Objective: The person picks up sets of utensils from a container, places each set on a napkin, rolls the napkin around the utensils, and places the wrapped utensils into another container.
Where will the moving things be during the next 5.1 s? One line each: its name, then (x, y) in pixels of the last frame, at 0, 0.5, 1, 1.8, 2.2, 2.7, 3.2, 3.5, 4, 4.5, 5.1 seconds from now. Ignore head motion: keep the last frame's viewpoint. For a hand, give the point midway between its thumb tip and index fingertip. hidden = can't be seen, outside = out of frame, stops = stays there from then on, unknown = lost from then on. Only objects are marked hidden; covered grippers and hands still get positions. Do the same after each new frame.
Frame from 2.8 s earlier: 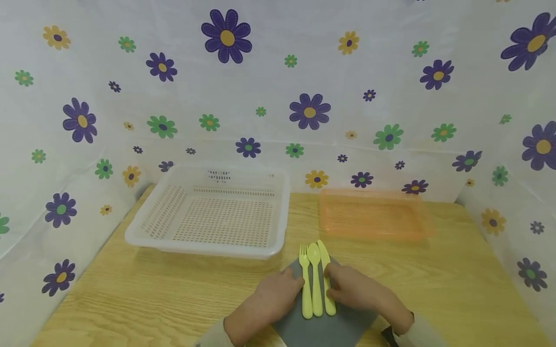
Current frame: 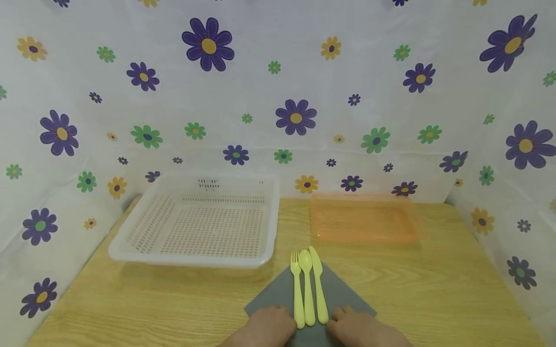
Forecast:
right hand: (320, 338) (323, 337) (328, 320) (328, 311) (328, 310) (327, 308) (327, 307) (329, 306) (320, 304) (324, 307) (335, 308)

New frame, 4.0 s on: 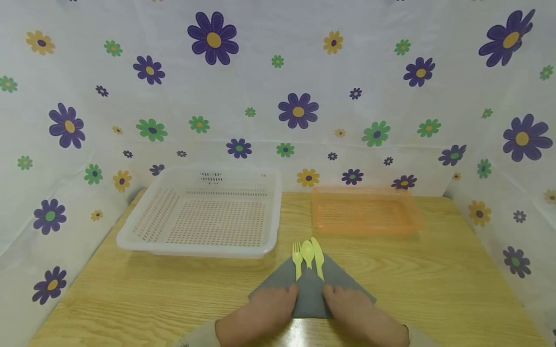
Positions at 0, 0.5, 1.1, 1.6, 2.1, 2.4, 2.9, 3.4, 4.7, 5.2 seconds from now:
left hand: (279, 294) (273, 296) (269, 293) (271, 297) (272, 294) (271, 297) (300, 286) (318, 298) stops
right hand: (321, 293) (325, 296) (336, 297) (340, 298) (340, 298) (341, 299) (341, 300) (340, 300) (346, 291) (339, 289)

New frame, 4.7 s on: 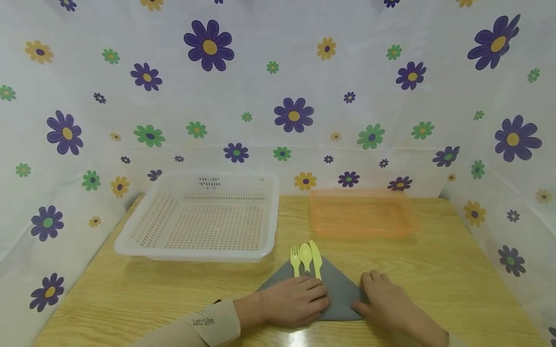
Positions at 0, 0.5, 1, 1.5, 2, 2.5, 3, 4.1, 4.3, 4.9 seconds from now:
left hand: (313, 298) (313, 298) (314, 298) (314, 300) (313, 302) (309, 295) (306, 292) (293, 294) stops
right hand: (344, 293) (337, 291) (331, 286) (332, 304) (320, 287) (315, 288) (311, 286) (293, 308) (296, 306) (316, 305)

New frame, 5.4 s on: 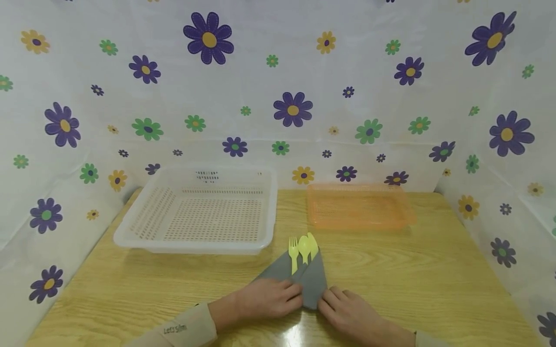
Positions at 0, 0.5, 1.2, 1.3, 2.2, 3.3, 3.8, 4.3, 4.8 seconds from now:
gray cloth napkin: (301, 280) (300, 281) (299, 281) (299, 281) (291, 281) stops
left hand: (286, 290) (289, 294) (287, 294) (288, 295) (296, 293) (298, 303) (290, 303) (280, 302) (283, 305)
right hand: (312, 296) (311, 299) (305, 296) (301, 290) (296, 286) (293, 287) stops

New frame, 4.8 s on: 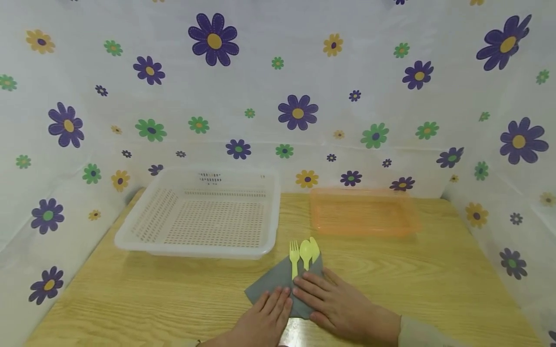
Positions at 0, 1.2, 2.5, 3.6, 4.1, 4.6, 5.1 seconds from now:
gray cloth napkin: (291, 287) (291, 287) (289, 288) (291, 289) (293, 288) (302, 286) (304, 286)
left hand: (285, 311) (278, 311) (257, 288) (260, 287) (279, 297) (285, 301) (289, 301)

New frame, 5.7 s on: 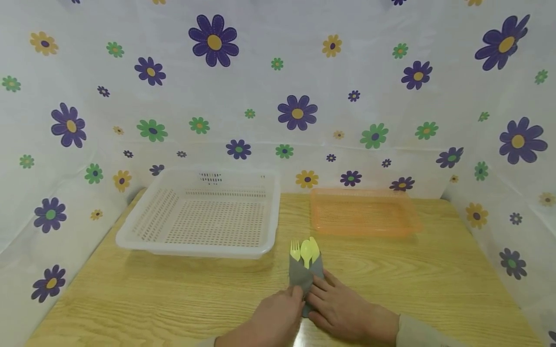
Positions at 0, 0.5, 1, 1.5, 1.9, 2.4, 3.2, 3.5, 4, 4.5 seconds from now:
right hand: (296, 299) (296, 294) (292, 286) (291, 282) (304, 297) (302, 293) (314, 289) (315, 290) stops

